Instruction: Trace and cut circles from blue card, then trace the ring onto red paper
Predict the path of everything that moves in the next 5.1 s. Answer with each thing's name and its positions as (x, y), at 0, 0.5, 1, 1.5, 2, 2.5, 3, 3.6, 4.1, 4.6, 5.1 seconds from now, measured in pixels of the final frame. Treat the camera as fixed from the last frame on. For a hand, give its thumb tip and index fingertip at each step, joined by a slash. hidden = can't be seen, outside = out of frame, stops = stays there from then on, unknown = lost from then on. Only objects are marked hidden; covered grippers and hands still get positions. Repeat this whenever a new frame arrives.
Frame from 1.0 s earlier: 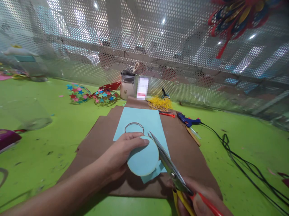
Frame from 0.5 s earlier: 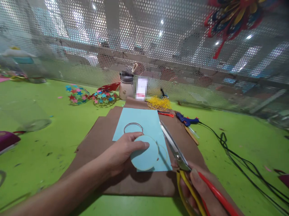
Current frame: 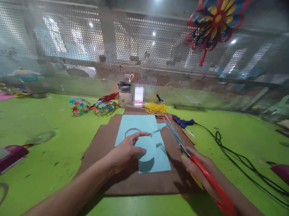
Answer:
scissors with red and yellow handles: (185, 152) (191, 145) (193, 151) (197, 152) stops
blue card circle: (145, 149) (147, 149) (147, 151) (151, 149) (150, 146) (152, 149) (150, 148) (157, 148) (164, 171) (161, 169) (161, 169)
blue card offcut: (157, 129) (145, 132) (145, 132) (145, 132) (145, 132) (145, 132) (145, 132) (145, 132) (145, 132) (154, 149) hidden
left hand: (148, 152)/(149, 135) (148, 143)/(145, 137) (148, 142)/(149, 138) (143, 127)/(147, 137) (150, 143)/(142, 147) (141, 128)/(148, 140) (153, 147)/(145, 147) (148, 138)/(148, 133) (139, 141)/(140, 132) (145, 141)/(148, 142) (152, 158)/(155, 157)
right hand: (180, 155)/(176, 150) (185, 150)/(189, 140) (189, 153)/(184, 143) (152, 145)/(157, 147) (162, 136)/(161, 142) (156, 149)/(158, 140) (164, 138)/(163, 136) (162, 149)/(160, 136) (164, 162)/(155, 156) (154, 148)/(147, 135) unknown

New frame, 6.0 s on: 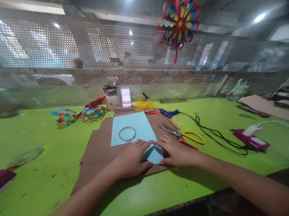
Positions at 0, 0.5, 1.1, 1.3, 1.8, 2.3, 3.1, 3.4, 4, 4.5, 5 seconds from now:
blue card circle: (154, 155) (153, 155) (150, 149) (149, 150) (150, 146) (149, 146) (135, 131) (121, 120) (144, 147) (147, 151) (148, 151)
left hand: (149, 164)/(155, 144) (148, 165)/(152, 140) (146, 147)/(147, 137) (144, 146)/(145, 137) (149, 155)/(145, 135) (148, 157)/(146, 134) (132, 131)/(129, 120) (119, 120)/(113, 112) (139, 143)/(142, 134) (140, 146)/(144, 141) (139, 145)/(143, 140)
right hand: (161, 165)/(154, 147) (157, 164)/(151, 144) (154, 152)/(148, 134) (153, 146)/(147, 133) (155, 142)/(151, 130) unknown

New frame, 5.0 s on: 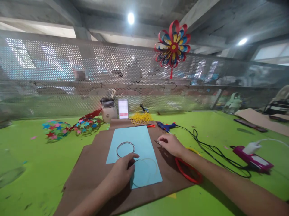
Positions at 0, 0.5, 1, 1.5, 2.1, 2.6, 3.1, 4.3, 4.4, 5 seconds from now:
left hand: (134, 165)/(139, 158) (138, 172)/(139, 153) (141, 184)/(143, 155) (139, 178)/(144, 154) (139, 171)/(141, 151) (132, 162)/(133, 160) (133, 164)/(135, 161) (81, 131)/(75, 128) (85, 127)/(79, 124) (85, 124)/(80, 123)
right hand: (160, 141)/(157, 143) (162, 141)/(160, 143) (165, 146)/(163, 147) (163, 148)/(160, 150) (170, 140)/(167, 142) (164, 139)/(164, 143) (149, 147)/(147, 147) (149, 162)/(145, 157) (149, 162)/(145, 158) (150, 160)/(146, 157)

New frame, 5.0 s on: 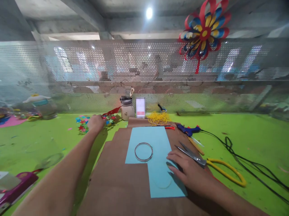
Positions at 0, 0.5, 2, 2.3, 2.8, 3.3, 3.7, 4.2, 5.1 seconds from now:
clear bottle top decorated with paper stars: (108, 121) (104, 125) (164, 125) (166, 124) (168, 124) (168, 125) (169, 132) (168, 149) (173, 154)
yellow bottle cap: hidden hidden (173, 133) (176, 131) (178, 132) (180, 132) (179, 133) (173, 143) (175, 144)
left hand: (107, 120)/(103, 118) (105, 115)/(103, 115) (172, 132)/(176, 135) (177, 134)/(177, 132) (179, 132)/(175, 130) (185, 146)/(183, 144) (152, 117)/(151, 116) (167, 149)/(173, 137) (174, 155)/(177, 146)
right hand: (171, 165)/(166, 161) (168, 158)/(165, 157) (173, 130)/(175, 135) (178, 128)/(177, 132) (183, 130)/(178, 132) (185, 128)/(183, 132) (177, 129)/(181, 131) (171, 146)/(169, 140) (176, 147)/(174, 145)

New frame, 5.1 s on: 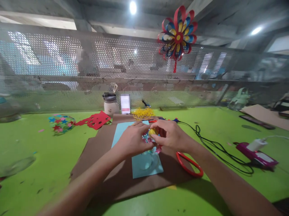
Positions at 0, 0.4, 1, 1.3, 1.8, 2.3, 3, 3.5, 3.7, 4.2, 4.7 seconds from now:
clear bottle top decorated with paper stars: (150, 141) (149, 142) (147, 137) (149, 140) (148, 140) (144, 139) (141, 137) (140, 134) (140, 134) (141, 135) (88, 107)
yellow bottle cap: (152, 133) (150, 133) (150, 131) (151, 135) (150, 133) (147, 133) (144, 133) (145, 132) (143, 132) (162, 161) (161, 162)
left hand: (152, 142)/(155, 135) (149, 139)/(151, 136) (148, 138)/(146, 134) (149, 141)/(148, 135) (146, 139)/(145, 135) (144, 138)/(144, 133) (141, 137)/(142, 130) (141, 135)/(140, 129) (142, 136)/(141, 130) (142, 134)/(140, 129) (96, 104)/(92, 106)
right hand: (153, 135)/(151, 133) (150, 136)/(148, 132) (147, 134)/(150, 133) (151, 139)/(150, 134) (147, 134)/(155, 138) (148, 138)/(147, 132) (147, 140)/(141, 132) (148, 136)/(142, 133) (148, 137)/(140, 137) (145, 131)/(146, 133) (163, 162)/(161, 157)

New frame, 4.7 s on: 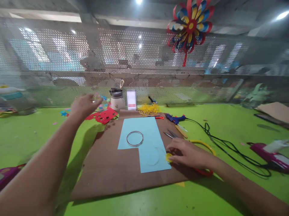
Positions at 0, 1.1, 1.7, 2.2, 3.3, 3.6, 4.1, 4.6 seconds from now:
clear bottle top decorated with paper stars: (96, 101) (93, 118) stops
yellow bottle cap: (169, 158) (170, 155) (162, 149) (154, 154) stops
left hand: (103, 98)/(100, 100) (150, 165)/(153, 143) (153, 168)/(156, 143) (141, 155)/(145, 152) (145, 160)/(151, 163) (145, 159)/(151, 163) (145, 159)/(150, 154) (151, 166)/(152, 151)
right hand: (170, 158)/(168, 153) (172, 159)/(168, 156) (162, 155)/(161, 150) (155, 162)/(150, 149) (156, 158)/(156, 157) (155, 159)/(156, 157) (160, 152)/(157, 146) (164, 150)/(159, 152)

